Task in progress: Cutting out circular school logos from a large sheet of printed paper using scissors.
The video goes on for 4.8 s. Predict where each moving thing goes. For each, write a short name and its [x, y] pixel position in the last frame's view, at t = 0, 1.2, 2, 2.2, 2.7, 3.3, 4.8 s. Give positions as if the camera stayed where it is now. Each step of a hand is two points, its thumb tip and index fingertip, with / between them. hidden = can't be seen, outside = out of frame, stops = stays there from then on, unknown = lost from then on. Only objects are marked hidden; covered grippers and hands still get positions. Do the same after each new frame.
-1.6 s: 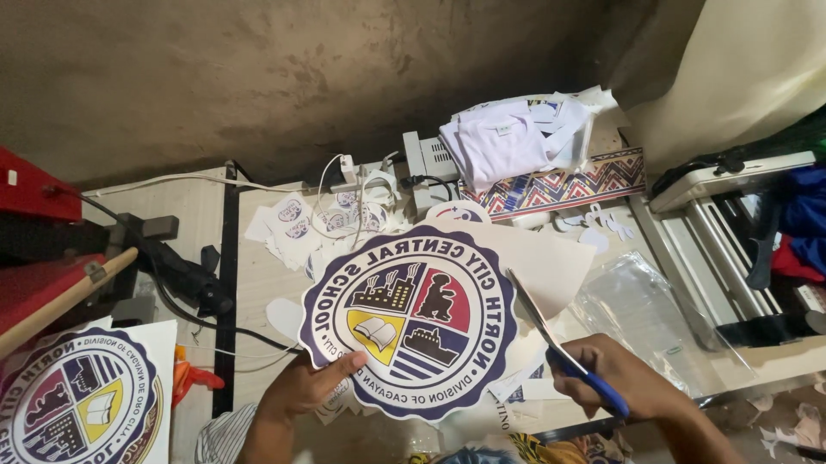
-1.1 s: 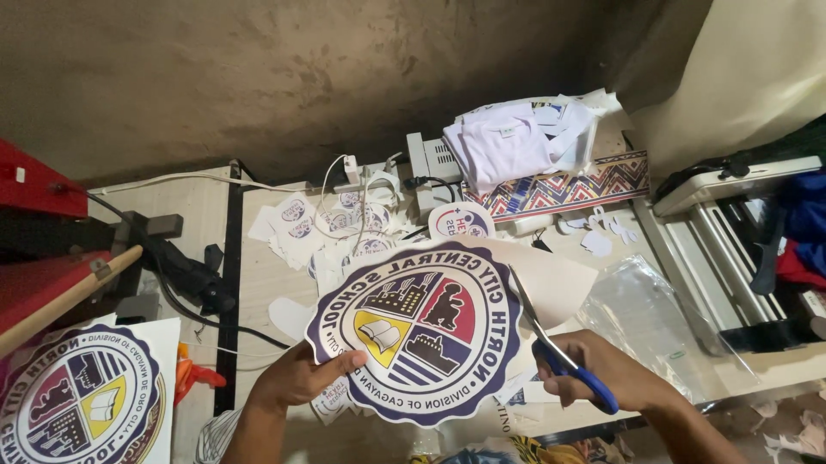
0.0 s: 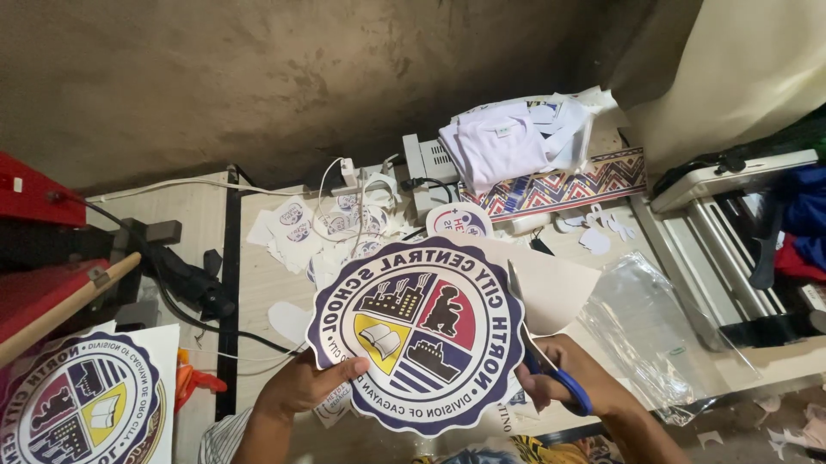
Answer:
blue-handled scissors: [532, 348] [556, 350] [525, 343] [525, 342] [524, 349] [532, 343] [536, 336]
round school logo cutout: [417, 334] [410, 333] [410, 294] [415, 291] [411, 293] [413, 305] [435, 320]
left hand: [363, 362]/[374, 340] [350, 357]/[366, 335] [384, 342]/[386, 330] [384, 344]/[389, 328] [377, 340]/[384, 329] [375, 347]/[379, 324] [402, 363]/[409, 338]
right hand: [522, 382]/[530, 383] [554, 382]/[567, 387] [511, 376]/[518, 380] [515, 381]/[520, 380] [508, 380]/[500, 371] [521, 382]/[520, 371] [505, 368]/[497, 359]

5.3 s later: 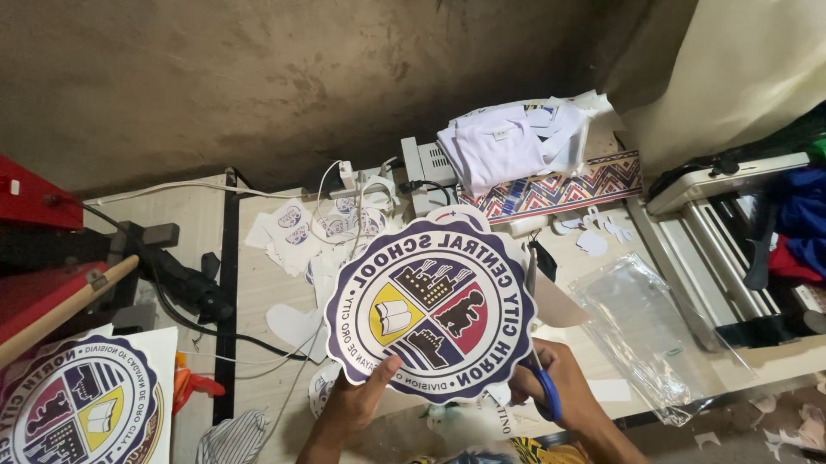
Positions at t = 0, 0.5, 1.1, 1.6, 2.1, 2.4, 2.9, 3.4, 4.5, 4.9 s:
blue-handled scissors: [533, 338] [541, 345] [552, 351] [534, 347] [535, 348] [530, 352] [530, 355] [531, 352] [563, 362] [540, 315]
round school logo cutout: [430, 312] [417, 312] [387, 326] [397, 338] [399, 336] [413, 338] [422, 339] [422, 344] [392, 353] [379, 347]
left hand: [393, 357]/[399, 338] [374, 350]/[380, 330] [349, 347]/[356, 326] [353, 353]/[360, 339] [356, 354]/[361, 330] [368, 358]/[375, 339] [376, 366]/[379, 346] [384, 374]/[391, 357] [351, 365]/[360, 347] [384, 370]/[398, 346]
right hand: [508, 371]/[508, 374] [529, 378]/[540, 390] [559, 392]/[561, 392] [532, 393]/[536, 380] [545, 392]/[547, 388] [522, 392]/[522, 387] [515, 383]/[508, 386] [504, 389]/[500, 376] [565, 397]/[585, 401] [524, 348]/[515, 344]

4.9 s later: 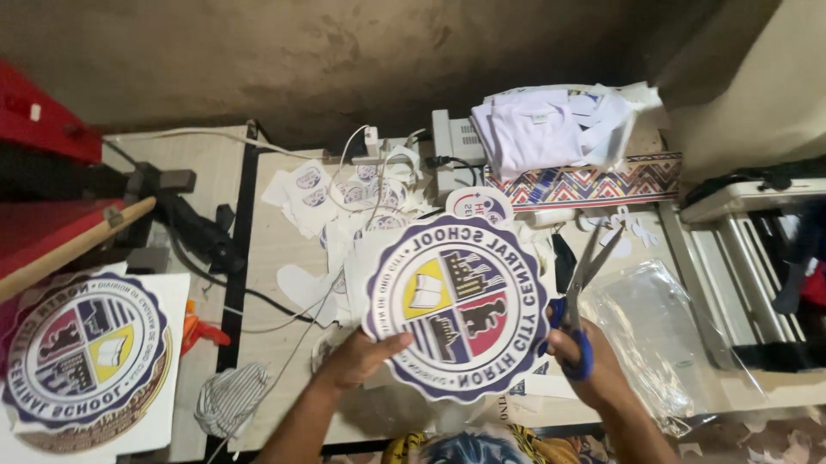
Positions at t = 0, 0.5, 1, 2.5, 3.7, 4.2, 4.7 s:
blue-handled scissors: [574, 304] [622, 322] [664, 403] [557, 363] [559, 340] [610, 301] [631, 324]
round school logo cutout: [456, 307] [506, 315] [364, 206] [130, 399] stops
white sheet with printed school logo: hidden [449, 280] [449, 280] [469, 305] [464, 298] [495, 307] [507, 333]
left hand: [410, 336]/[425, 315] [448, 326]/[457, 322] [370, 259]/[376, 255] [439, 290]/[408, 272] [387, 341]/[382, 320] [399, 372]/[401, 330] [406, 374]/[422, 349]
right hand: [553, 334]/[542, 329] [585, 338]/[583, 340] [629, 407]/[625, 418] [536, 376]/[533, 382] [546, 361]/[524, 355] [576, 330]/[575, 317] [606, 344]/[614, 332]

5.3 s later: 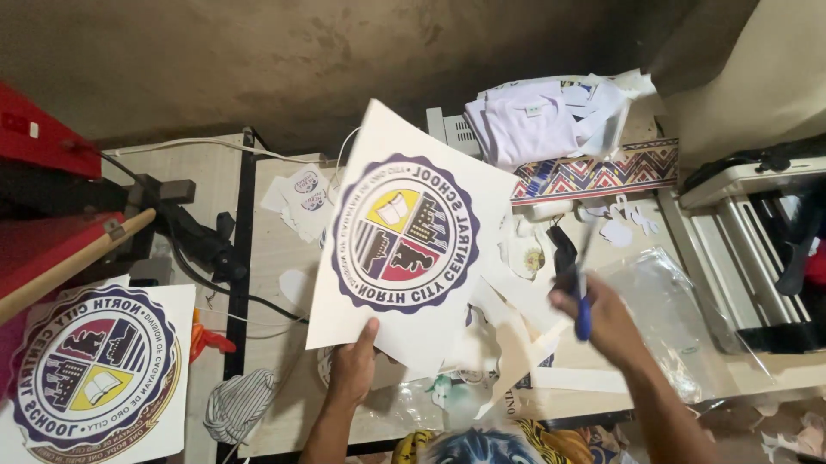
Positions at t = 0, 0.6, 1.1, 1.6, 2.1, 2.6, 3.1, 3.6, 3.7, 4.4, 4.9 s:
blue-handled scissors: [582, 277] [520, 320] [523, 320] [525, 322] [528, 315] [538, 313] [543, 311] [544, 307] [542, 305] [541, 308] [540, 316]
white sheet with printed school logo: [403, 235] [423, 242] [423, 241] [423, 246] [434, 261] [435, 253] [442, 258] [444, 255] [443, 252] [424, 239] [431, 245]
left hand: [375, 321]/[386, 323] [386, 335]/[398, 329] [380, 335]/[391, 329] [380, 336]/[392, 328] [386, 343]/[400, 345] [402, 352]/[416, 342] [422, 360]/[429, 345] [422, 354]/[434, 347] [415, 351]/[431, 352] [374, 325]/[384, 319] [370, 323]/[380, 308]
right hand: [550, 296]/[556, 286] [501, 355]/[504, 347] [507, 353]/[512, 356] [511, 355]/[512, 357] [510, 352]/[510, 344] [510, 342]/[505, 337] [498, 334]/[497, 321] [506, 322]/[500, 320] [508, 327]/[503, 318] [527, 338]/[536, 347] [531, 347]/[540, 353]

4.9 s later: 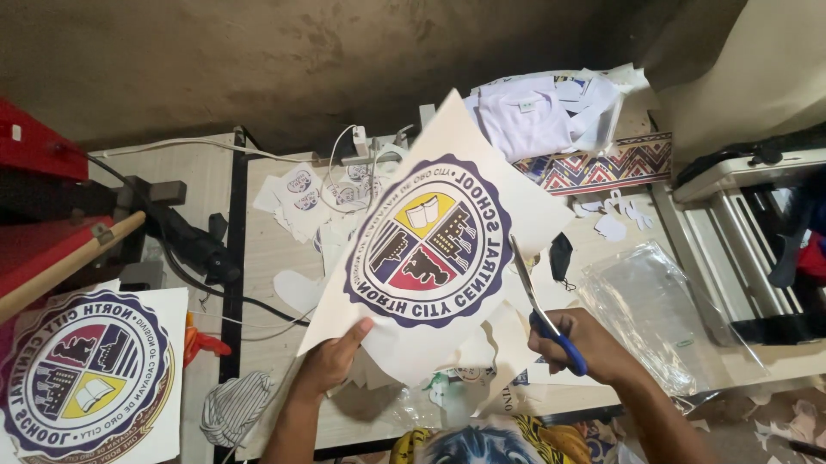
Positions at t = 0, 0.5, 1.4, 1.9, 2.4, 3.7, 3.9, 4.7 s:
blue-handled scissors: [537, 312] [529, 302] [533, 303] [536, 307] [539, 307] [563, 317] [556, 315] [543, 312]
white sheet with printed school logo: [427, 242] [435, 253] [443, 258] [447, 261] [434, 255] [432, 268] [436, 264] [443, 274]
left hand: [366, 321]/[376, 306] [368, 323]/[377, 305] [391, 337]/[400, 324] [400, 344]/[409, 329] [371, 331]/[379, 314] [351, 327]/[365, 312] [361, 320]/[371, 307] [360, 327]/[366, 298]
right hand: [528, 343]/[537, 348] [526, 335]/[529, 337] [504, 329]/[504, 336] [507, 334]/[503, 338] [526, 335]/[534, 345] [560, 350]/[572, 354] [553, 349]/[565, 356] [532, 344]/[536, 348]

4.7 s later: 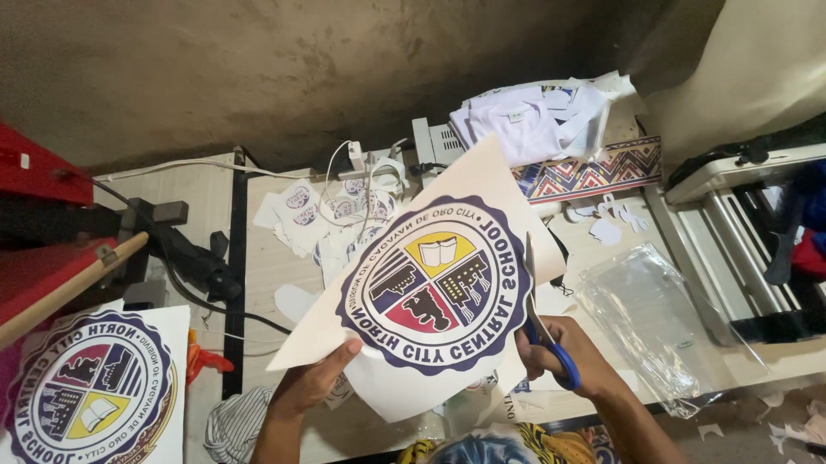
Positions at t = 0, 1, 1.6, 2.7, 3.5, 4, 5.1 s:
blue-handled scissors: [534, 318] [538, 324] [553, 328] [521, 326] [512, 332] [519, 326] [515, 325]
white sheet with printed school logo: [435, 285] [434, 286] [423, 289] [419, 274] [415, 264] [423, 269] [421, 276]
left hand: [355, 340]/[360, 311] [361, 344]/[370, 326] [338, 337]/[350, 318] [396, 328]/[399, 305] [403, 328]/[421, 339] [407, 338]/[417, 343] [413, 348]/[429, 354]
right hand: [525, 351]/[529, 354] [519, 354]/[524, 360] [550, 360]/[560, 367] [519, 356]/[527, 356] [502, 361]/[505, 366] [506, 360]/[506, 352] [499, 357]/[504, 365]

